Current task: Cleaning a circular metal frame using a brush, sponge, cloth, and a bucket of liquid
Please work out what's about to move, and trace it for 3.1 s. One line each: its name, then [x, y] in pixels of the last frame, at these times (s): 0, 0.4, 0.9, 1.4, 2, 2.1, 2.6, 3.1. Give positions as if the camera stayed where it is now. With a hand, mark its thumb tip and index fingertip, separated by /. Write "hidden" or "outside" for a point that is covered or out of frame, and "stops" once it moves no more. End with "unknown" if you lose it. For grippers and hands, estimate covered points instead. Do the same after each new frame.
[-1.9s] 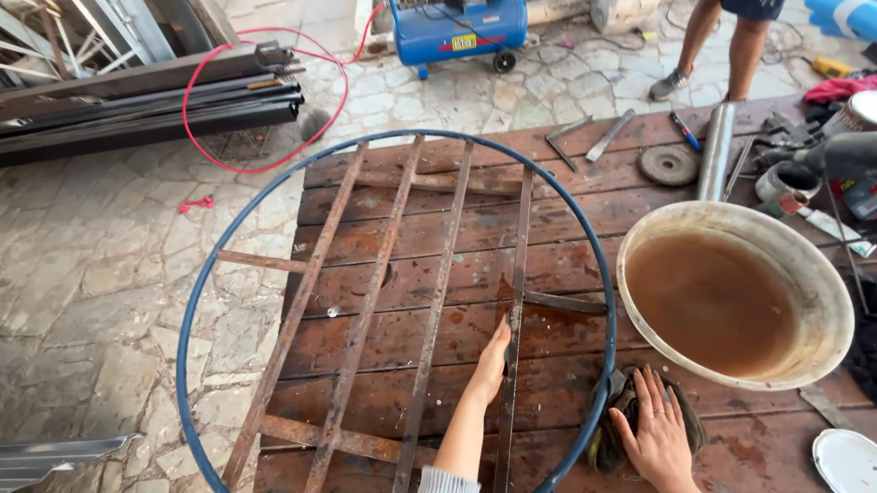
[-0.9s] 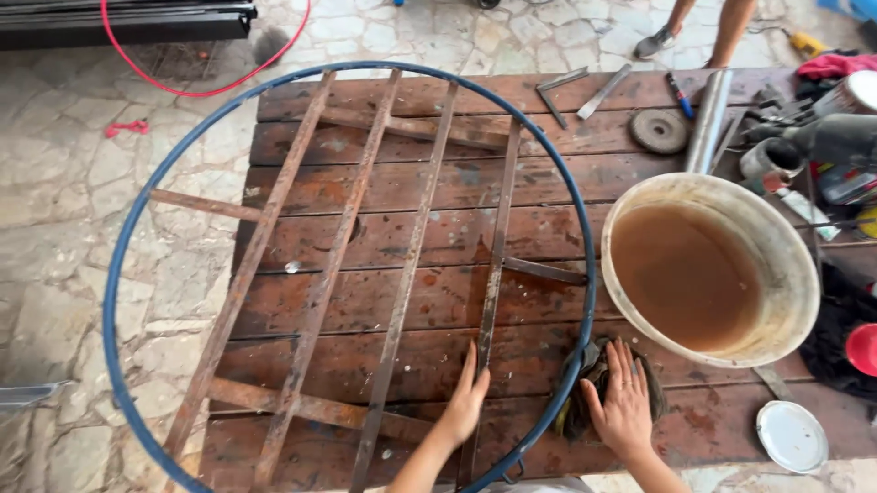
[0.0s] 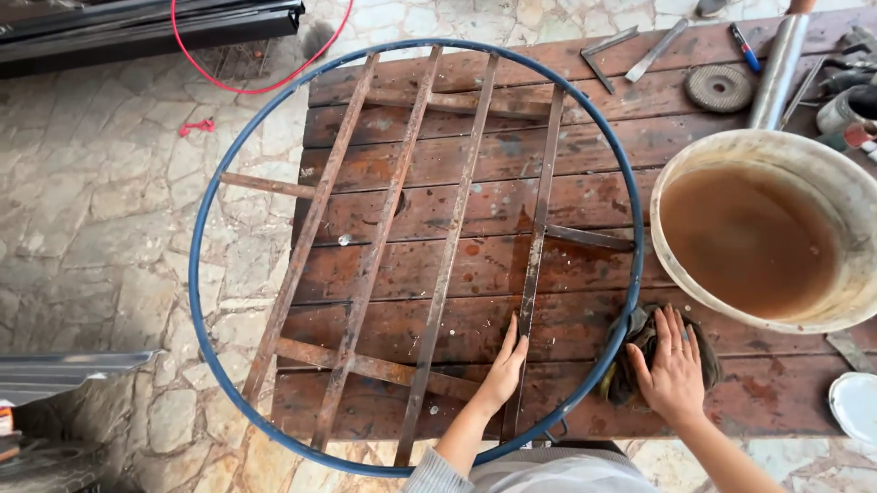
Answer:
left hand: [524, 340]/[514, 314] [514, 358]/[505, 329] [527, 390]/[513, 350] [519, 389]/[505, 354] [523, 370]/[505, 337] [522, 372]/[503, 340] [518, 332]/[512, 310] [527, 309]/[517, 294]

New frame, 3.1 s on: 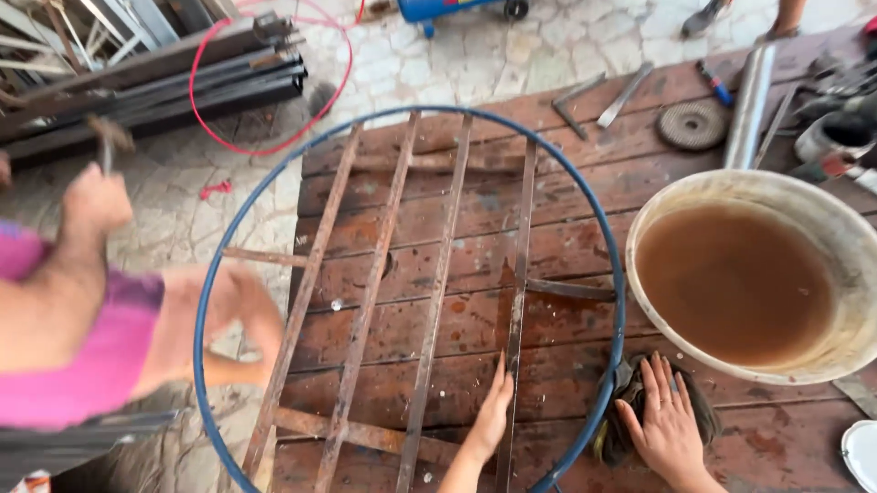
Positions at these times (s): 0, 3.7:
left hand: [509, 374]/[504, 354] [527, 174]/[515, 176]
right hand: [619, 406]/[646, 361] [628, 411]/[625, 395]

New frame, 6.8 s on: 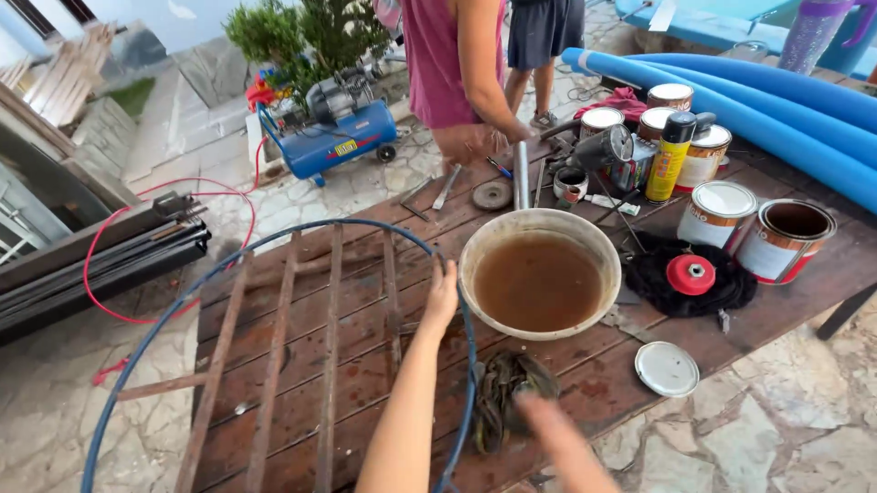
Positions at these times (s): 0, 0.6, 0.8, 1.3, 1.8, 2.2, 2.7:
dark gray abrasive sponge pad: [440, 264] [521, 280] [534, 236] [478, 262] [543, 263] [486, 237] [545, 288]
left hand: [452, 261]/[434, 257] [556, 264]/[527, 261] [519, 220]/[538, 224] [506, 253]/[480, 247] [526, 240]/[542, 249] [521, 237]/[488, 231] [540, 256]/[526, 263]
right hand: [515, 415]/[512, 416] [678, 380]/[708, 321] [677, 366]/[709, 305] [691, 363]/[704, 312] [691, 384]/[712, 332] [658, 371]/[670, 322] [656, 388]/[667, 337]

